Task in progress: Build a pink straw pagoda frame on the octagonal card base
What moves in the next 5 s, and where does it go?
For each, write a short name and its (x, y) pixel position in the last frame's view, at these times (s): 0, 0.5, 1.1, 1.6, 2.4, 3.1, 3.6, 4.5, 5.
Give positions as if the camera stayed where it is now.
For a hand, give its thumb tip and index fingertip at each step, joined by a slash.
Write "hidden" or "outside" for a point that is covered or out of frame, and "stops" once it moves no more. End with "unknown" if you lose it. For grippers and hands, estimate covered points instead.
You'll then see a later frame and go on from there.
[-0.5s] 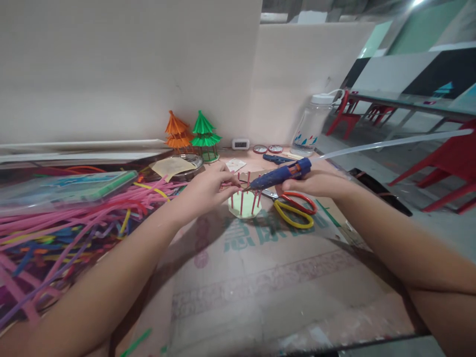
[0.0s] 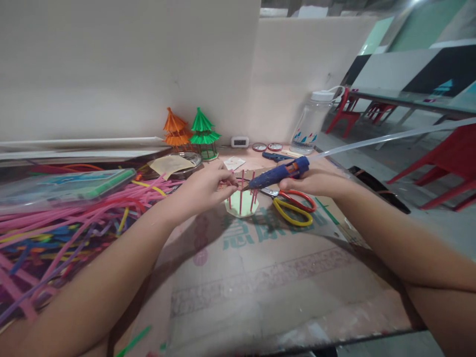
blue hot glue gun: (284, 173) (284, 172) (284, 172) (285, 170) (287, 168) (287, 167) (287, 168) (257, 147) (248, 155)
thin pink straw strip: (241, 185) (241, 186) (241, 186) (239, 185) (238, 186) (238, 186) (238, 186) (227, 172) (226, 165)
left hand: (236, 187)/(238, 190) (234, 185)/(237, 190) (234, 185)/(238, 189) (233, 185)/(234, 190) (230, 184)/(229, 188) (231, 184)/(228, 188) (231, 184)/(229, 188) (216, 164)/(220, 154) (218, 164)/(223, 160)
right hand: (272, 185)/(269, 182) (272, 184)/(271, 178) (272, 183)/(274, 182) (275, 183)/(273, 184) (282, 179)/(292, 184) (280, 177)/(281, 175) (281, 177)/(277, 174) (249, 157)/(256, 157) (255, 163)/(256, 157)

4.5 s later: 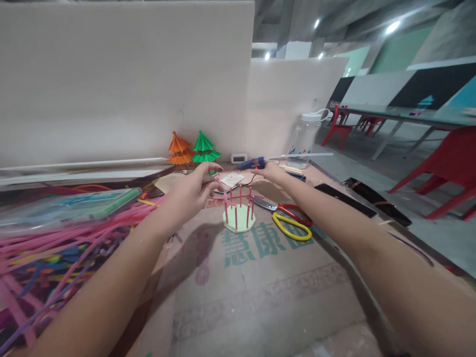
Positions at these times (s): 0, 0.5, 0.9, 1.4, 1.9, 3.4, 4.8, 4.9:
blue hot glue gun: (254, 164) (247, 171) (247, 177) (249, 185) (246, 174) stops
thin pink straw strip: (227, 189) (226, 183) (233, 189) (231, 187) (231, 186) (229, 186) (238, 202) (238, 203)
left hand: (217, 183)/(220, 174) (219, 183)/(224, 179) (230, 188)/(225, 192) (228, 186)/(223, 191) (228, 185)/(224, 189) (224, 185)/(222, 188) (238, 213)/(238, 209) (239, 213)/(238, 210)
right hand: (248, 173)/(254, 173) (254, 178)/(254, 173) (263, 168)/(262, 172) (265, 183)/(254, 179) (253, 176)/(250, 176) (263, 180)/(265, 181) (242, 200)/(244, 204) (242, 201)/(244, 204)

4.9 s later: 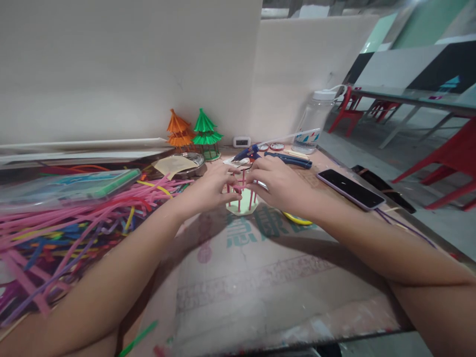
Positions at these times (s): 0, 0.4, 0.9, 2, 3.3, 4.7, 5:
left hand: (241, 196)/(240, 193) (242, 197)/(241, 194) (244, 197)/(243, 195) (248, 187)/(246, 184) (246, 194)/(247, 173) (238, 192)/(243, 178) (241, 197)/(243, 188)
right hand: (246, 183)/(248, 186) (246, 183)/(249, 186) (245, 183)/(248, 187) (249, 199)/(243, 202) (250, 198)/(245, 202) (245, 181)/(244, 185) (247, 180)/(246, 185)

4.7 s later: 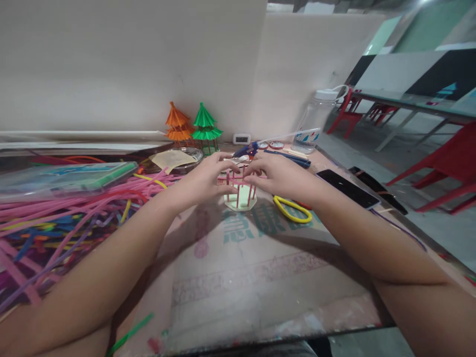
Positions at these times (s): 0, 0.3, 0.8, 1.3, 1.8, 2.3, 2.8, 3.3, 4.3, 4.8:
thin pink straw strip: (238, 181) (240, 182) (240, 182) (239, 183) (238, 180) (239, 181) (236, 179) (226, 173) stops
left hand: (238, 188)/(243, 174) (240, 194)/(243, 185) (241, 193)/(241, 189) (242, 192)/(242, 188) (227, 202)/(231, 180) (236, 208)/(230, 176) (233, 205)/(229, 175) (223, 196)/(221, 174) (226, 197)/(226, 173) (224, 196)/(227, 186)
right hand: (245, 178)/(244, 182) (247, 176)/(245, 182) (241, 182)/(241, 187) (241, 180)/(241, 186) (265, 177)/(266, 184) (252, 197)/(248, 199) (250, 200)/(248, 202) (253, 195)/(257, 197) (252, 198)/(248, 200) (249, 200)/(246, 204)

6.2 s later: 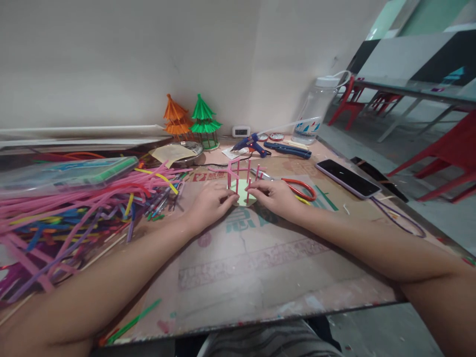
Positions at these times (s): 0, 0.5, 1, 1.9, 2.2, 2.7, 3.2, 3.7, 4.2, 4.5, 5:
thin pink straw strip: (234, 167) (232, 167) (233, 166) (230, 166) (229, 167) (229, 168) (229, 167) (224, 167) (226, 167) stops
left hand: (237, 197)/(236, 200) (236, 197)/(236, 199) (227, 190)/(224, 182) (230, 190)/(226, 194) (229, 190)/(227, 194) (228, 191)/(226, 194) (228, 191)/(226, 195) (223, 187)/(223, 189) (225, 189)/(224, 189) (227, 189)/(227, 187) (235, 193)/(236, 196)
right hand: (249, 190)/(245, 192) (253, 187)/(252, 191) (270, 164)/(269, 166) (255, 188)/(246, 172) (250, 192)/(246, 192) (292, 128)/(290, 144) (293, 146)/(300, 148) (291, 157)/(295, 160) (282, 158)/(281, 160) (261, 172)/(259, 176) (247, 189)/(241, 189)

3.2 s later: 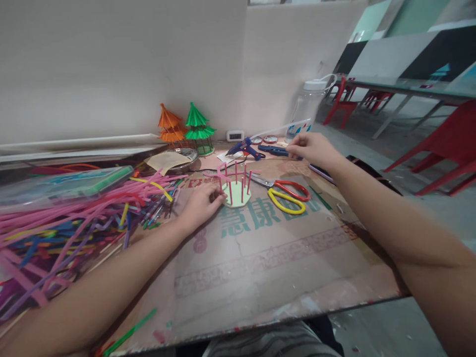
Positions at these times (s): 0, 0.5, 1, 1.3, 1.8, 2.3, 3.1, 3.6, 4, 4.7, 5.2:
left hand: (223, 195)/(221, 199) (218, 191)/(218, 194) (220, 193)/(219, 193) (221, 194)/(221, 192) (230, 197)/(231, 200) (230, 198)/(231, 201) (209, 181)/(211, 179) (208, 182)/(209, 174) (218, 184)/(207, 157) (232, 198)/(225, 180) (232, 197)/(226, 186)
right hand: (285, 148)/(291, 150) (284, 158)/(287, 161) (275, 160)/(275, 162) (253, 176)/(251, 179) (241, 192)/(236, 193) (240, 193)/(236, 195) (255, 171)/(257, 181) (256, 171)/(256, 177) (255, 182)/(248, 171) (248, 185)/(246, 190) (254, 181)/(251, 168)

